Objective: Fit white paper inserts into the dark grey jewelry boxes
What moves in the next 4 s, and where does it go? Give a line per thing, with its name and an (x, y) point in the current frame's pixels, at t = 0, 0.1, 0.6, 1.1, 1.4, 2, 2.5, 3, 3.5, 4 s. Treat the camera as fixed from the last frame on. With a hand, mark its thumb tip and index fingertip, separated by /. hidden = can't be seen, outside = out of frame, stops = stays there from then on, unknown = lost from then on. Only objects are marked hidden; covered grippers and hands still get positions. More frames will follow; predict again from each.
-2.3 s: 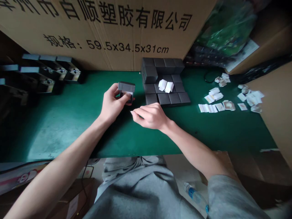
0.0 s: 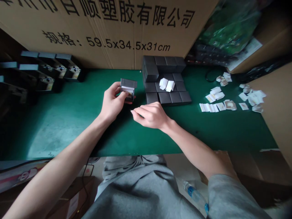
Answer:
open dark grey jewelry box: (128, 91) (128, 91) (128, 91) (128, 90) (128, 90) (128, 90) (130, 91) (129, 88) (130, 85) (139, 90)
left hand: (129, 93)/(128, 88) (129, 94)/(128, 88) (129, 94)/(129, 88) (130, 93)/(129, 87) (130, 92)/(129, 87) (130, 93)/(129, 87) (130, 92)/(130, 86) (131, 91)/(130, 86) (125, 88)/(128, 83) (135, 91)/(136, 89)
right hand: (133, 110)/(139, 116) (133, 110)/(138, 116) (133, 110)/(139, 116) (133, 110)/(139, 116) (133, 110)/(139, 116) (133, 110)/(138, 116) (133, 111)/(136, 114) (135, 107)/(139, 113) (165, 83)/(165, 74) (142, 100)/(137, 97)

